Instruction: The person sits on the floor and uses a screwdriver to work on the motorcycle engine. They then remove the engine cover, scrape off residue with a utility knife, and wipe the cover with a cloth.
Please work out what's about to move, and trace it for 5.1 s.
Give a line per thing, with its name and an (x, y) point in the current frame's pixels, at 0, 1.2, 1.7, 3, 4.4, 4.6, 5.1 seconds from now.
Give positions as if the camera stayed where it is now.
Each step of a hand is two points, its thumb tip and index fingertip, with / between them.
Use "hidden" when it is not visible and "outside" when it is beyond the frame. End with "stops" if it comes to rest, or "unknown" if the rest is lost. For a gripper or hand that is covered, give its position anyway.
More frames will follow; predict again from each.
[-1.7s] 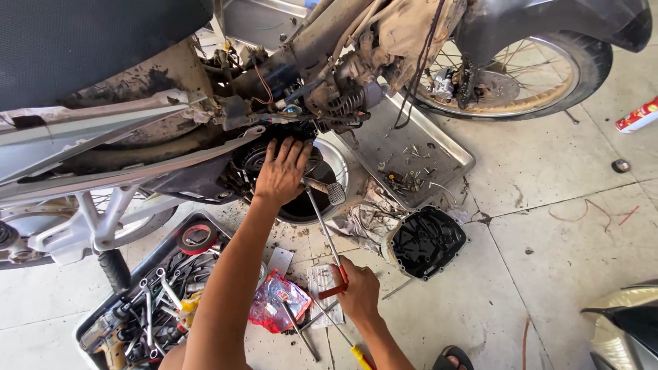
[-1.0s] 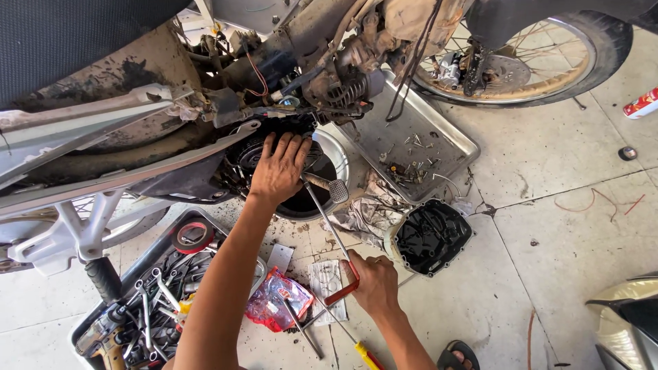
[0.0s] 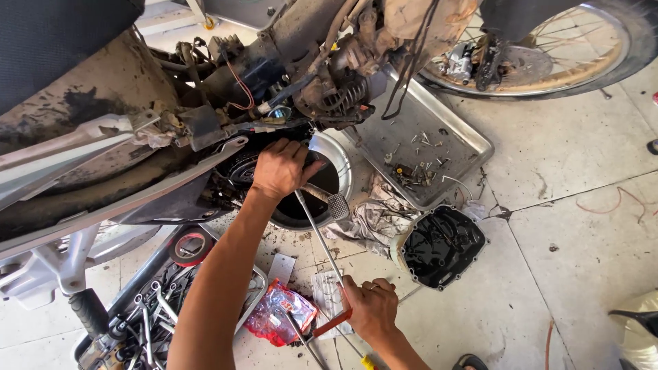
T-handle socket wrench with red grip: (328, 254) (333, 331) (340, 327) (330, 341) stops
yellow and white cloth: (185, 342) (185, 342) (185, 342) (340, 302) (283, 317) (358, 348) (302, 324)
left hand: (322, 159)/(302, 152) (198, 298)/(205, 279) (201, 333)/(209, 306) (328, 366)/(352, 325) (312, 311)/(329, 311) (387, 348)/(381, 364) (317, 294)/(315, 282)
right hand: (344, 284)/(347, 278) outside/(356, 365) outside (359, 282)/(341, 266) (358, 292)/(337, 269) (386, 274)/(347, 246) (342, 322)/(311, 303)

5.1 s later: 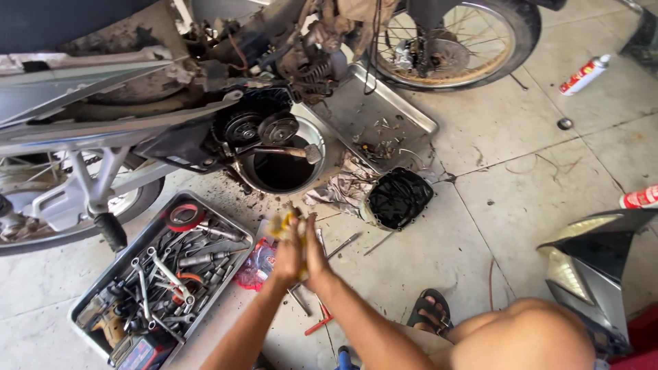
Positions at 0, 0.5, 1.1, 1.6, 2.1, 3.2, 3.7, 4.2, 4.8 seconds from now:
yellow and white cloth: (288, 232) (254, 185) (448, 237) (423, 220) (411, 216) (402, 219) (451, 232) (448, 244) (386, 213)
metal engine cover with oily black interior: (398, 198) (398, 198) (398, 198) (398, 196) (395, 200) (400, 198) (402, 192) (385, 194) (227, 212)
left hand: (299, 218)/(297, 220) (241, 170)/(234, 150) (370, 214)/(361, 205) (377, 217)/(362, 206) (370, 221)/(362, 214) (377, 217)/(370, 208) (378, 210)/(373, 203) (348, 211)/(352, 207) (175, 268)/(215, 251)
right hand: (318, 213)/(294, 218) (276, 209)/(263, 192) (447, 239)/(447, 235) (421, 226)/(424, 213) (408, 225)/(409, 211) (401, 224)/(401, 218) (440, 248)/(444, 239) (444, 269)/(446, 241) (379, 210)/(384, 195)

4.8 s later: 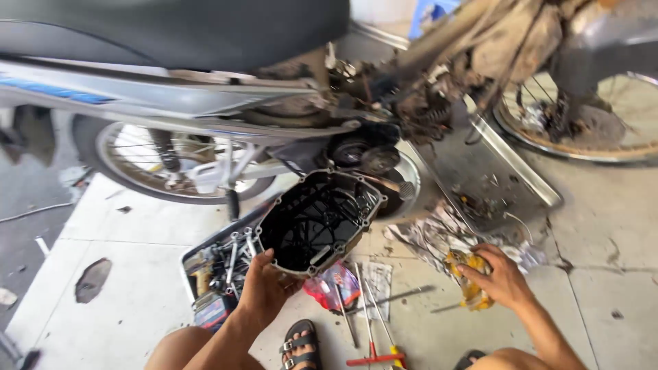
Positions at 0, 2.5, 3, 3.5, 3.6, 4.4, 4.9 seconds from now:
metal engine cover with oily black interior: (320, 223) hidden outside outside outside outside outside
red utility knife: hidden (112, 80) (112, 80) (112, 80) (112, 80) (112, 80) (95, 65)
right hand: (461, 272)/(472, 258) outside outside outside outside outside (50, 40)/(66, 44)

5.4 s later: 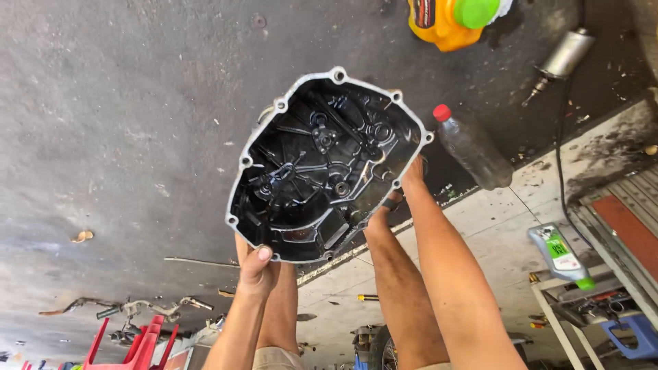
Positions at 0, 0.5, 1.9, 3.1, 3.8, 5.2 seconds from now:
metal engine cover with oily black interior: (324, 168) (309, 277) hidden hidden hidden hidden
red utility knife: (418, 206) (434, 256) hidden hidden hidden hidden
left hand: (268, 254)/(254, 196) outside/(177, 279) unknown
right hand: (386, 174)/(389, 165) (425, 299)/(448, 254) unknown

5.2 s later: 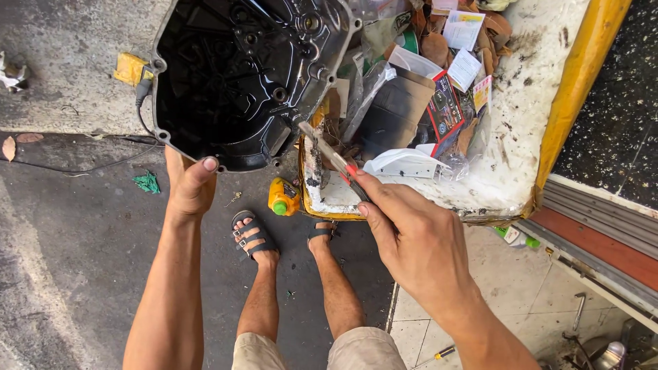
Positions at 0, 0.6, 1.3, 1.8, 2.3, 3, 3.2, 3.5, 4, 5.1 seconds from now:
metal engine cover with oily black interior: (250, 72) (266, 79) (269, 79) (265, 80) (268, 79) (267, 76) (267, 74) (270, 76) (270, 75) (263, 72)
red utility knife: (349, 171) (338, 153) (336, 172) (377, 195) (374, 189) (370, 118) (370, 118) (363, 127) (363, 149) (395, 158)
left hand: (215, 165)/(195, 109) (241, 177)/(172, 92) (248, 180)/(167, 95) (245, 179)/(170, 89) (244, 178)/(166, 90) (252, 173)/(161, 93) (253, 175)/(165, 90) (252, 173)/(168, 87) (250, 180)/(164, 88) (234, 175)/(159, 75)
right hand: (370, 208)/(361, 171) (358, 185)/(348, 152) (355, 196)/(343, 169) (393, 220)/(382, 190) (411, 201)/(375, 187) (388, 147)/(379, 123) (389, 144)/(381, 120) (384, 148)/(374, 128) (385, 169)/(374, 148) (423, 174)/(397, 162)

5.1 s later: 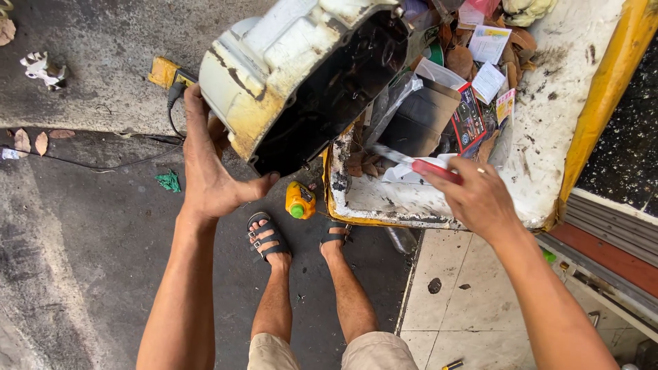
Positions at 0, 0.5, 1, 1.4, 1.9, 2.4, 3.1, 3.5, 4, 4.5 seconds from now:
metal engine cover with oily black interior: (305, 80) (307, 82) (306, 83) (306, 84) (308, 80) (305, 79) (303, 78) (304, 81) (303, 84) (285, 82)
red utility knife: (417, 165) (394, 176) (377, 166) (375, 169) (381, 156) (412, 159) (372, 208) (389, 184) (421, 255) (381, 186)
left hand: (271, 176)/(213, 81) (281, 179)/(217, 90) (282, 178)/(219, 94) (284, 178)/(222, 93) (286, 180)/(221, 93) (286, 181)/(217, 93) (273, 180)/(216, 90) (276, 182)/(216, 94) (268, 180)/(216, 102) (250, 173)/(242, 133)
right hand: (445, 182)/(420, 170) (405, 202)/(405, 172) (393, 185)/(386, 161) (393, 189)/(386, 165) (392, 179)/(388, 154) (415, 187)/(414, 157) (384, 228)/(382, 203) (408, 192)/(400, 182) (439, 283)/(435, 257) (394, 224)/(396, 189)

